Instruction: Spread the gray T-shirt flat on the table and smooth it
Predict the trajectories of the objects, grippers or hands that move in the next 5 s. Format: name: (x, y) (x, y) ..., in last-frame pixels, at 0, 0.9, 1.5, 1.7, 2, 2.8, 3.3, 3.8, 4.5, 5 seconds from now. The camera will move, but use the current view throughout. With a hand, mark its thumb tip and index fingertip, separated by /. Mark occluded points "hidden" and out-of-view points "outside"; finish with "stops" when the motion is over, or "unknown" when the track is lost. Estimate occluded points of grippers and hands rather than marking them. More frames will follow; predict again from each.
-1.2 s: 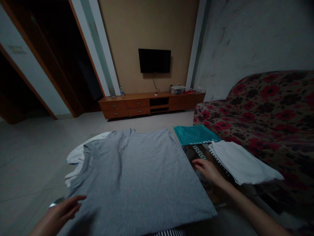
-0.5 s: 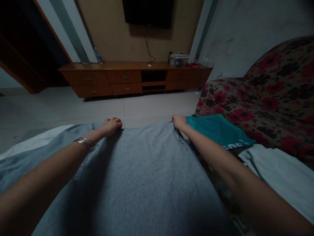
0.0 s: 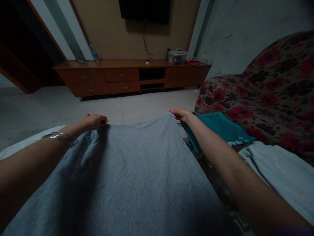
gray T-shirt: (110, 177) (112, 176) (118, 191) (129, 194) (131, 201) (128, 209) (124, 209) (117, 235) outside outside
left hand: (102, 125)/(102, 125) (108, 122)/(107, 122) (165, 139)/(170, 135) (186, 142)/(188, 141) (191, 142)/(189, 144) (193, 146)/(193, 144) (192, 150)/(193, 149) (210, 193)/(210, 176) (216, 230)/(215, 209) outside

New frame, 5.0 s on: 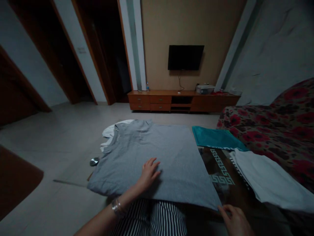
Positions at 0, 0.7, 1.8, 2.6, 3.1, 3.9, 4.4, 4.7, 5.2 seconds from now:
gray T-shirt: (153, 154) (151, 158) (149, 160) (144, 168) (147, 167) (150, 166) (154, 162) (156, 163) (157, 162)
crumpled white garment with blue trim: (110, 132) (110, 132) (110, 132) (110, 132) (110, 132) (110, 132) (117, 129) (113, 130) (115, 131)
left hand: (158, 171)/(159, 163) (94, 182)/(89, 186) (92, 224)/(97, 223) outside unknown
right hand: (220, 206)/(221, 211) (219, 205)/(222, 202) (221, 211)/(223, 213) (244, 235)/(239, 222) unknown

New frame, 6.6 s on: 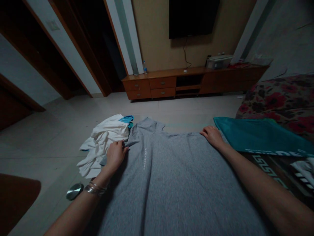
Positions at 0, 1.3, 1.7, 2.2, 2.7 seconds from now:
gray T-shirt: (169, 184) (168, 182) (165, 183) (163, 184) (160, 184)
left hand: (127, 146)/(123, 145) (131, 152)/(129, 151) (119, 153)/(121, 137) (95, 155)/(97, 146) (134, 139)/(133, 131)
right hand: (201, 132)/(204, 133) (161, 124)/(161, 126) (134, 124)/(133, 125) (139, 122)/(137, 119) (155, 122)/(156, 121)

